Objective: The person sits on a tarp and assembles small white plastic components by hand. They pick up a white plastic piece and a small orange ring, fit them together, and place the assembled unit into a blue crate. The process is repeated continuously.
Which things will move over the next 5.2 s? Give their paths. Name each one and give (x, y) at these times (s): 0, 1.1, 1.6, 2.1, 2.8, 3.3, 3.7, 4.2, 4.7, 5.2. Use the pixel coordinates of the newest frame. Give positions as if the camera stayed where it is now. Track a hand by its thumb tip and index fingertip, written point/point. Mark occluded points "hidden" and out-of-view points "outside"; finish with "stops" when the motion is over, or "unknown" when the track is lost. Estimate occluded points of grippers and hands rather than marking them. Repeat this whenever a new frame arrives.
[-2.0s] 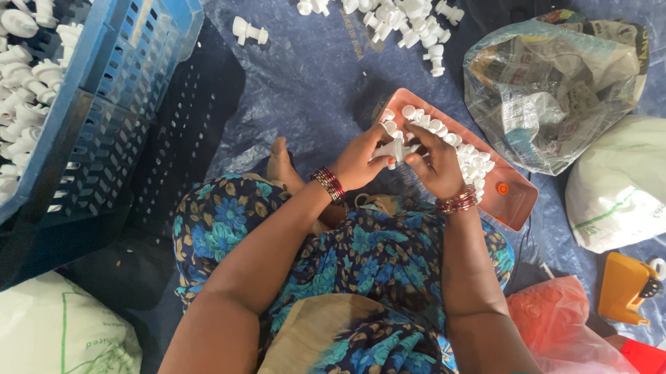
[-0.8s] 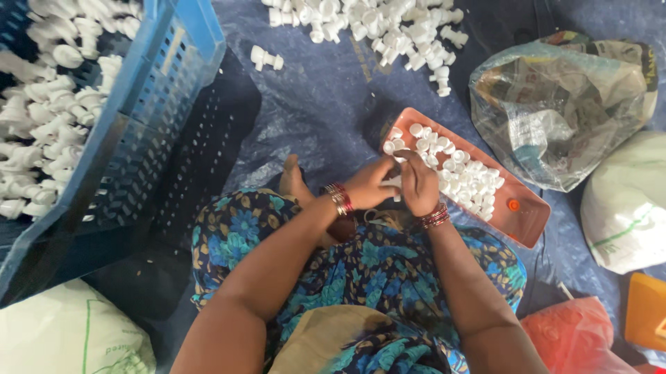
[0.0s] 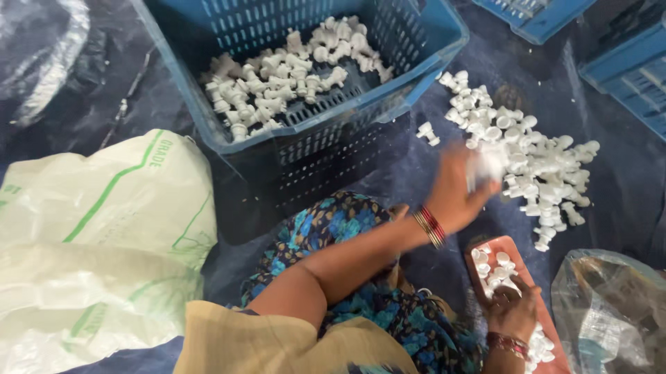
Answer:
white plastic tap body: (428, 133) (428, 133) (428, 133) (428, 133) (428, 133) (428, 133) (428, 133) (449, 181) (476, 241) (491, 293)
small orange ring: outside outside outside outside outside outside outside outside (544, 369) (526, 341)
white plastic ring: hidden hidden hidden hidden (460, 268) (460, 268) (455, 271) (426, 279) stops
left hand: (495, 183)/(479, 153) outside outside unknown
right hand: (532, 283)/(509, 273) (442, 286)/(447, 282) (439, 287)/(448, 296) (424, 279)/(438, 281) (436, 259)/(426, 260) (410, 288)/(409, 288) (436, 271)/(442, 269) (448, 272)/(448, 273) outside outside

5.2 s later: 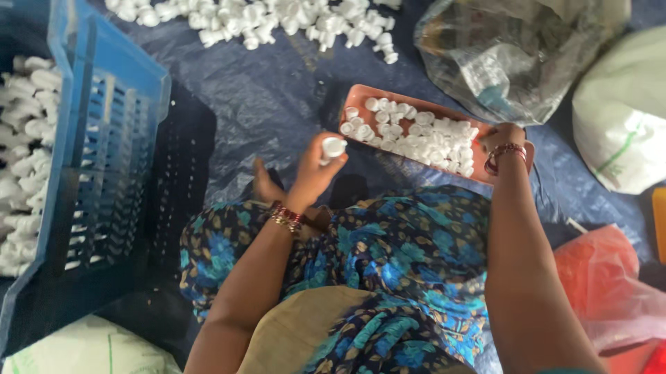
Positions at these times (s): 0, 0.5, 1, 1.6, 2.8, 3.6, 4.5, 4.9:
white plastic tap body: (332, 149) (342, 156) (342, 151) (334, 146) (323, 152) (288, 137) (327, 150) (328, 150)
small orange ring: (398, 153) (338, 153) (340, 148) (333, 141) hidden hidden hidden hidden
white plastic ring: (302, 183) (302, 183) (302, 183) (302, 183) (302, 183) hidden (341, 137) (339, 145)
small white plastic cap: hidden hidden hidden hidden (340, 152) (306, 127) (353, 136) (355, 140)
left hand: (343, 157)/(337, 139) (356, 168)/(352, 144) (352, 163)/(352, 141) (347, 153)/(339, 138) (347, 161)/(334, 137) (306, 132)/(302, 124) (345, 155)/(334, 135) (346, 155)/(333, 138)
right hand: (472, 141)/(481, 139) (359, 154)/(355, 151) (364, 155)/(351, 151) (387, 128)/(378, 123) (349, 155)/(343, 142) (305, 186)/(296, 172) (346, 145)/(344, 126) (351, 158)/(343, 133)

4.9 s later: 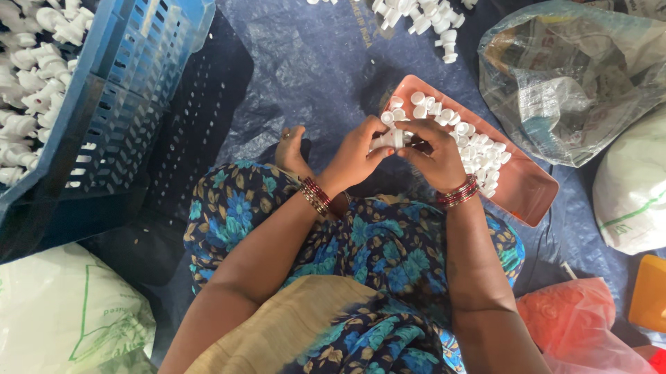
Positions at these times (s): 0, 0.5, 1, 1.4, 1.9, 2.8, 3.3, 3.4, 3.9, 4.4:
white plastic tap body: (386, 140) (385, 140) (390, 142) (384, 150) (347, 167) (318, 134) (341, 117) (343, 121) (387, 95) (381, 75)
left hand: (393, 149)/(386, 128) (392, 150)/(386, 131) (392, 151)/(391, 126) (385, 157)/(378, 142) (357, 161)/(358, 145) (340, 119)/(338, 112) (365, 109)/(360, 105) (375, 107)/(363, 109) (409, 86)/(394, 87) (401, 70)/(398, 53)
right hand: (398, 154)/(398, 126) (400, 155)/(398, 126) (401, 148)/(412, 105) (394, 146)/(400, 117) (359, 141)/(360, 132) (380, 135)/(369, 122) (433, 138)/(418, 128) (435, 140)/(420, 124) (505, 206)/(496, 195) (507, 210)/(508, 200)

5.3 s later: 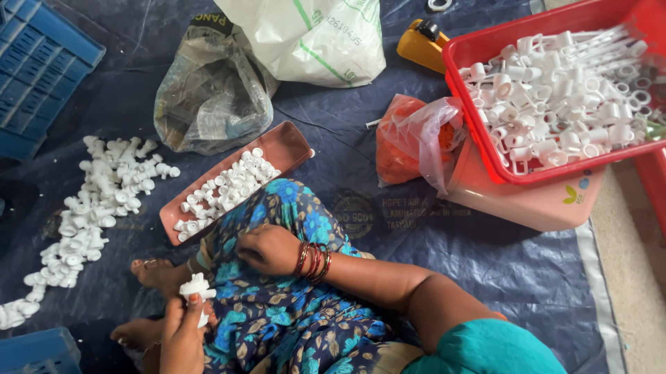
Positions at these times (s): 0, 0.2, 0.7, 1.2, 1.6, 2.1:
white plastic tap body: (198, 296) (195, 290) (241, 278) (245, 279) (208, 295) outside
left hand: (194, 295)/(202, 293) (198, 300)/(194, 299) (246, 275)/(245, 284) (251, 276)/(248, 282) (214, 296)/(208, 300) outside
right hand: (244, 256)/(243, 250) (246, 254)/(249, 248) (233, 242)/(237, 237) (235, 245)/(238, 239) (243, 229)/(243, 219) (239, 229)/(240, 217)

